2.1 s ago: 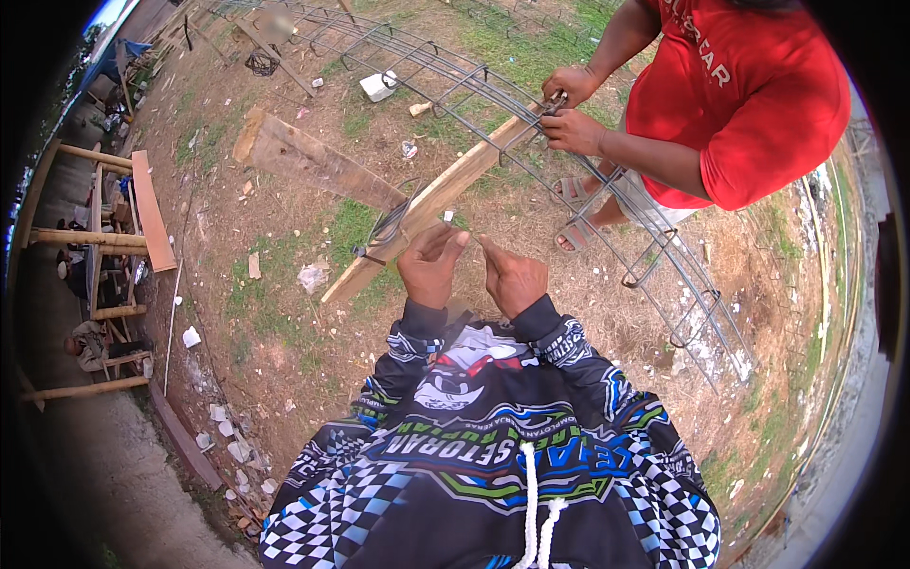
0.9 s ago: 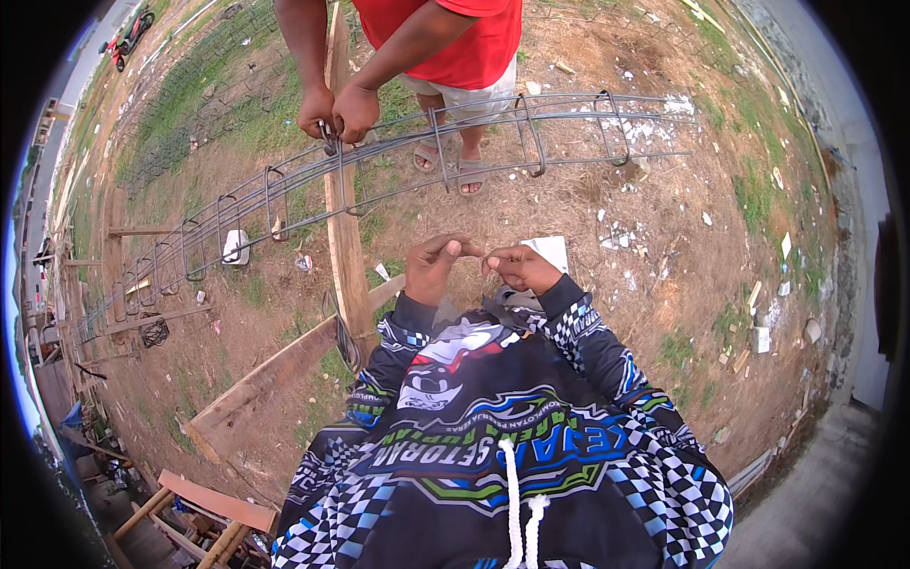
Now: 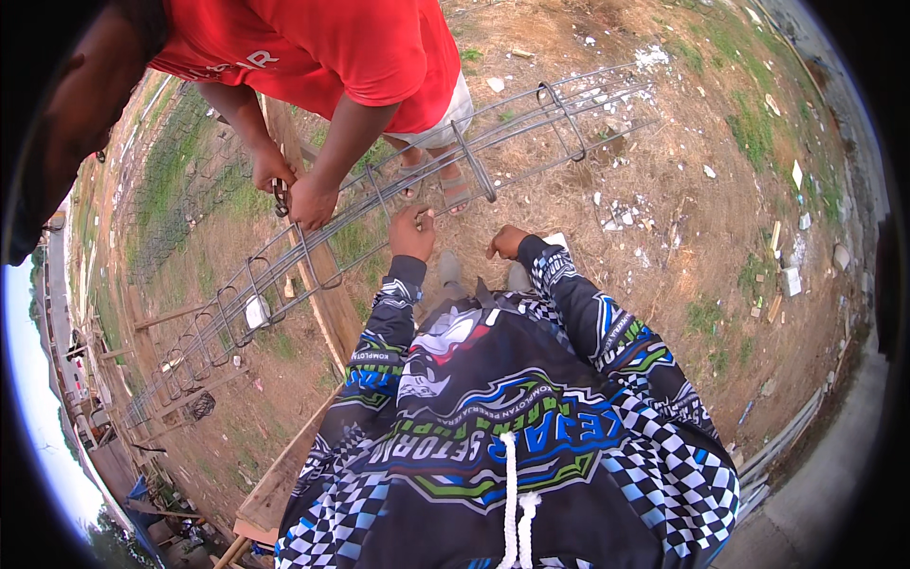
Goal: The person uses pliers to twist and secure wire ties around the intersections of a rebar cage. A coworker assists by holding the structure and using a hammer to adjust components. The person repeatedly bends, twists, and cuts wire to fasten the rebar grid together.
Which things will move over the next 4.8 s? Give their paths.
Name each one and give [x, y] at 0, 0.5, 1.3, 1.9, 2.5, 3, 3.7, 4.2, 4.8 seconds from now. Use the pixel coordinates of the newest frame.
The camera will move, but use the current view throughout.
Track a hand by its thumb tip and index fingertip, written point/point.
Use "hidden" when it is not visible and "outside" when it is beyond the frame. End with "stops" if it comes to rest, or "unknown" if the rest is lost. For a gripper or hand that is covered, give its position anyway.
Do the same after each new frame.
short thin tie wire: [486, 248] [492, 206] [494, 192] [494, 193] [500, 190] [501, 197] hidden hidden hidden
left hand: [432, 214]/[425, 207] [476, 182]/[475, 192] [497, 186]/[489, 196] [496, 181]/[487, 195] [506, 193]/[495, 201] [504, 193]/[493, 201] [522, 185]/[509, 192] [530, 183]/[513, 182] [520, 183]/[508, 179]
right hand: [492, 252]/[487, 257] [496, 210]/[488, 213] [499, 194]/[498, 195] [495, 202]/[499, 201] [500, 180]/[501, 179] [515, 204]/[518, 184] [519, 218]/[519, 219] [515, 199]/[510, 205] [510, 206]/[512, 189]

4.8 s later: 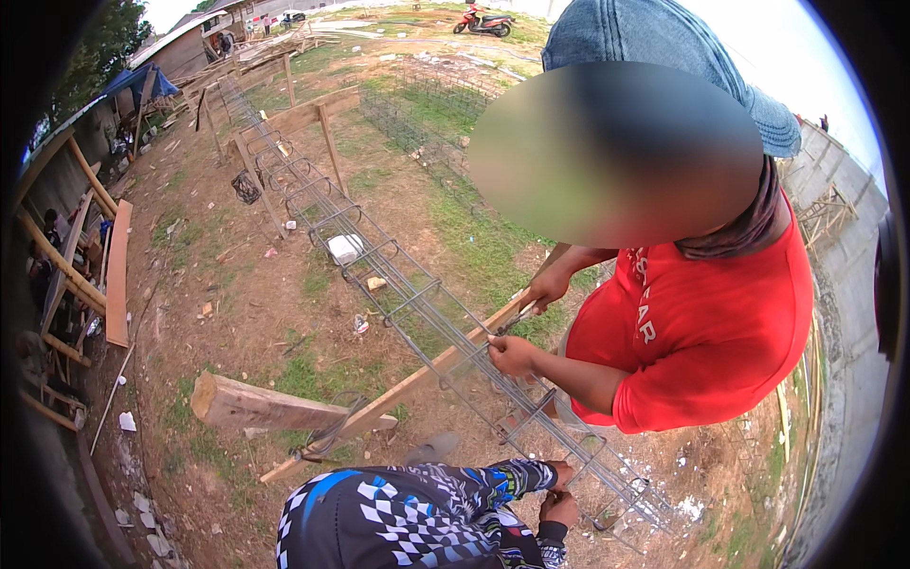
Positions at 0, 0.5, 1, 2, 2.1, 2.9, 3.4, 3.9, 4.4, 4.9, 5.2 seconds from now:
pliers with yellow-green handles: [309, 457] [309, 457] [309, 457] [309, 457] [309, 457] [309, 457] [309, 457] [309, 457] [306, 451] [294, 448] [286, 456]
left hand: [562, 492]/[560, 480] [559, 492]/[543, 483] [560, 489]/[545, 482] [562, 485]/[548, 475] [564, 487]/[549, 477] [560, 482]/[548, 474] [533, 470]/[534, 456] [375, 455]/[366, 437] [318, 442]/[312, 443] [301, 446]/[285, 430] [280, 446]/[262, 433]
right hand: [546, 497]/[559, 492] [555, 497]/[569, 498] [548, 487]/[542, 489] [553, 487]/[550, 487] [555, 491]/[547, 489] [545, 488]/[541, 487] [554, 489]/[552, 487] [500, 521]/[504, 518] [494, 504]/[494, 502] [499, 514]/[501, 512] [488, 515]/[489, 514]

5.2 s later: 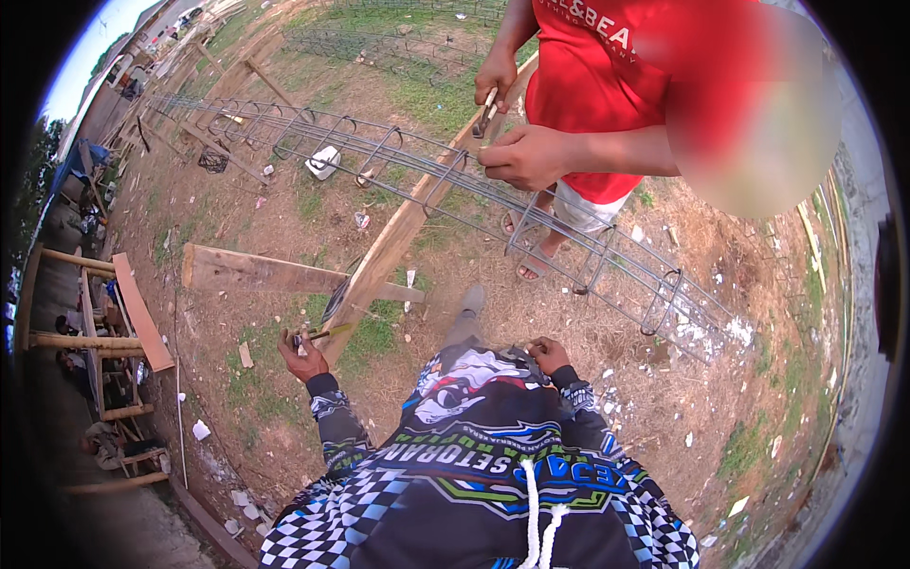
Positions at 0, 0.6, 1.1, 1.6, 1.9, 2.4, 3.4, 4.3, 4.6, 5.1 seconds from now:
pliers with yellow-green handles: [309, 339] [541, 280] [609, 318] [600, 313] [597, 315] [578, 345] [588, 325] [592, 330] [582, 322] [579, 333]
left hand: [304, 335]/[285, 330] [539, 232]/[538, 218] [599, 287]/[578, 287] stops
right hand: [527, 347]/[529, 347] [521, 309]/[535, 278] [616, 347]/[607, 311] [614, 342]/[603, 313] [612, 342]/[612, 329] [569, 343]/[561, 359] [583, 350]/[592, 354] [593, 355]/[604, 349] [577, 347]/[584, 346] [573, 345]/[563, 354]

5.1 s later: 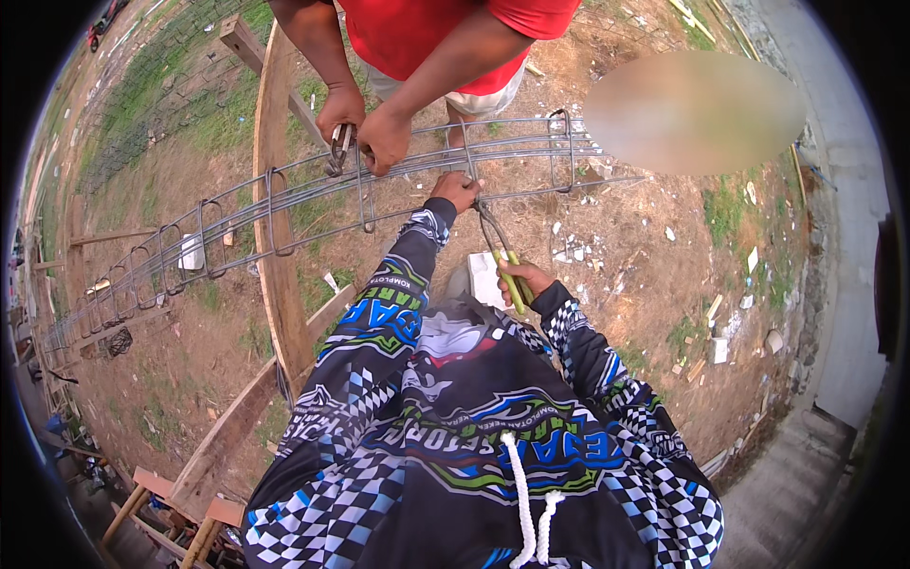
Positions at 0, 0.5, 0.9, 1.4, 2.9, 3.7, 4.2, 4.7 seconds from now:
pliers with yellow-green handles: [500, 253] [513, 254] [521, 256] [515, 246] [547, 246] [387, 301] [270, 304] [289, 308]
left hand: [486, 187]/[473, 198] [486, 189]/[477, 199] [517, 224]/[503, 236] [515, 211]/[519, 230] [517, 226]/[515, 239] [376, 328]/[361, 313] [323, 444]/[321, 442] [306, 449]/[308, 445]
right hand: [503, 265]/[501, 277] [524, 251]/[519, 266] [530, 251]/[519, 269] [515, 281]/[531, 273] [551, 284]/[539, 265] [375, 318]/[366, 303] [262, 321]/[262, 301] [305, 313]/[297, 284]

